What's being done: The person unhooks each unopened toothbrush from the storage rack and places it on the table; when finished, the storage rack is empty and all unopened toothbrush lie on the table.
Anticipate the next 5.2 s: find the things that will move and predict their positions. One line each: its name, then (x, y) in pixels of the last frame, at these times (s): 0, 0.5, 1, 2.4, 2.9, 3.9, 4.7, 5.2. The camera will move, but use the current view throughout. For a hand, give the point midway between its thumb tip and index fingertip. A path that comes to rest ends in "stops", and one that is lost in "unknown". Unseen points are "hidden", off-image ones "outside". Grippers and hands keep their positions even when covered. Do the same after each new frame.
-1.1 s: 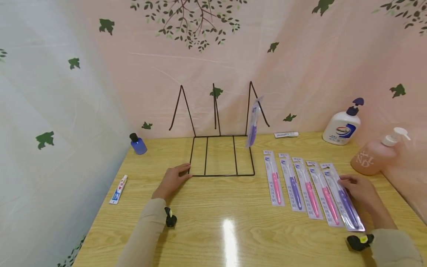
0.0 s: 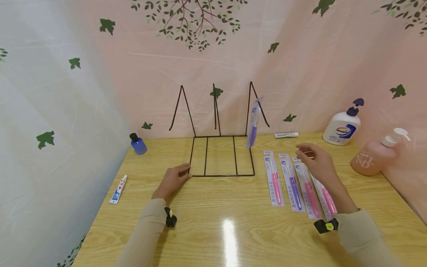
packaged purple toothbrush: (254, 123) (254, 123) (251, 124) (269, 148) (282, 155) (361, 193) (359, 197) (359, 198)
right hand: (298, 149) (266, 128) (256, 123) (273, 142) (290, 150) (362, 182) (358, 185) (363, 188)

